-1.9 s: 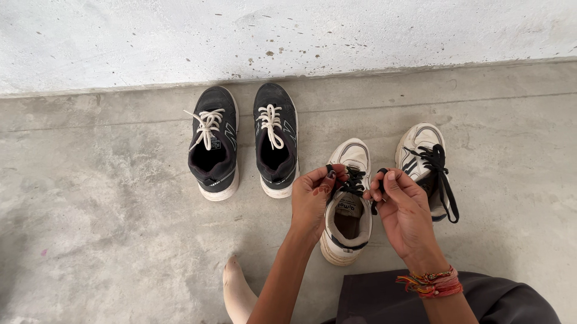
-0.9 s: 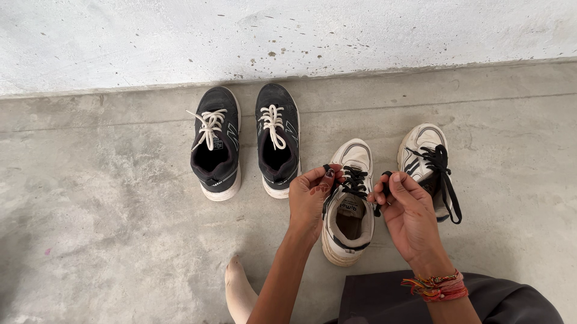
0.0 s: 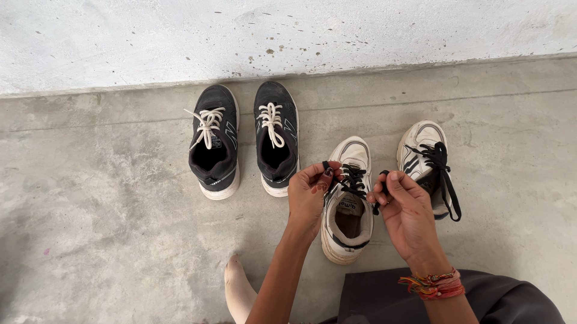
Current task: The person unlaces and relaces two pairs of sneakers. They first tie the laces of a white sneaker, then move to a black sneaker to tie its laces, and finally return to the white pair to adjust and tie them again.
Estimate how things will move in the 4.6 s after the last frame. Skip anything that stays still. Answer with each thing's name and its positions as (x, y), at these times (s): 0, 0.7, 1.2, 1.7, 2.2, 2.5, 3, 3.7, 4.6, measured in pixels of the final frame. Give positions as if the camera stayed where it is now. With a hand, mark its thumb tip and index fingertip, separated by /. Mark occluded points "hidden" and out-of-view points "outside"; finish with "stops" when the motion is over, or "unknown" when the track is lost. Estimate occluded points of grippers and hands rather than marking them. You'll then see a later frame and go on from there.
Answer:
black shoelace: (352, 184) (357, 184) (367, 182) (369, 181) (368, 184) (366, 182) (368, 182) (364, 185) (360, 186)
left hand: (329, 176)/(339, 167) (338, 173)/(345, 165) (358, 178)/(358, 169) (362, 189)/(361, 182) (360, 185)/(357, 166) (358, 188)/(353, 142) (361, 191)/(352, 140) (345, 196)/(355, 161) (346, 190)/(349, 171)
right hand: (396, 174)/(385, 180) (398, 172)/(387, 174) (381, 179)/(375, 168) (375, 183)/(370, 173) (375, 188)/(367, 174) (369, 196)/(363, 172) (372, 188)/(364, 177) (376, 185)/(363, 177) (363, 198)/(362, 186)

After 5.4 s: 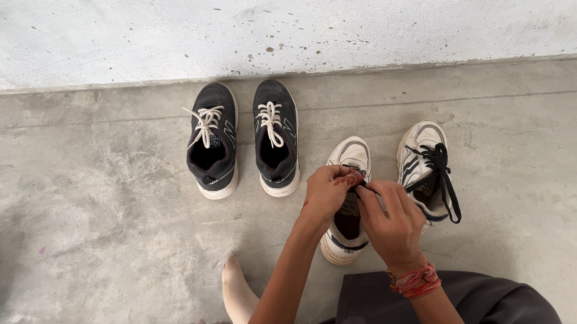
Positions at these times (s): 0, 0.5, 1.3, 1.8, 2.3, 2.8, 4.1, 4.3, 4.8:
left hand: (356, 175)/(360, 177) (353, 166)/(353, 168) (339, 158)/(342, 158) (336, 157)/(339, 158) (334, 158)/(338, 159) (334, 157)/(337, 157) (348, 160)/(342, 153) (359, 167)/(326, 138) (378, 238)/(364, 218)
right hand: (362, 190)/(363, 185) (364, 197)/(371, 197) (376, 202)/(380, 214) (379, 212)/(381, 224) (378, 219)/(380, 233) (378, 221)/(381, 236) (372, 222)/(379, 232) (389, 213)/(409, 203) (406, 228)/(428, 199)

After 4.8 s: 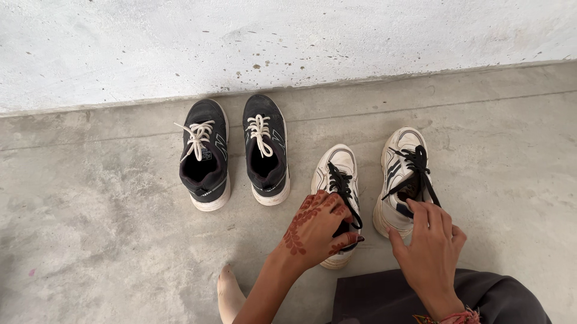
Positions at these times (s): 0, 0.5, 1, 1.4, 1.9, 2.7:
white sneaker with black laces: (336, 204) (337, 202) (325, 156) (316, 124) (309, 125) (312, 127)
white sneaker with black laces: (405, 181) (406, 181) (388, 151) (377, 119) (371, 119) (362, 124)
black shoelace: (341, 184) (341, 184) (327, 136) (314, 100) (307, 100) (311, 104)
left hand: (364, 241)/(350, 223) (343, 257)/(340, 244) (330, 193)/(336, 186) (324, 160)/(325, 154) (317, 155)/(319, 151) (318, 162)/(320, 155)
right hand: (391, 231)/(410, 203) (398, 219)/(409, 202) (391, 185)/(396, 174) (383, 153)/(389, 140) (379, 147)/(384, 135) (370, 150)/(374, 138)

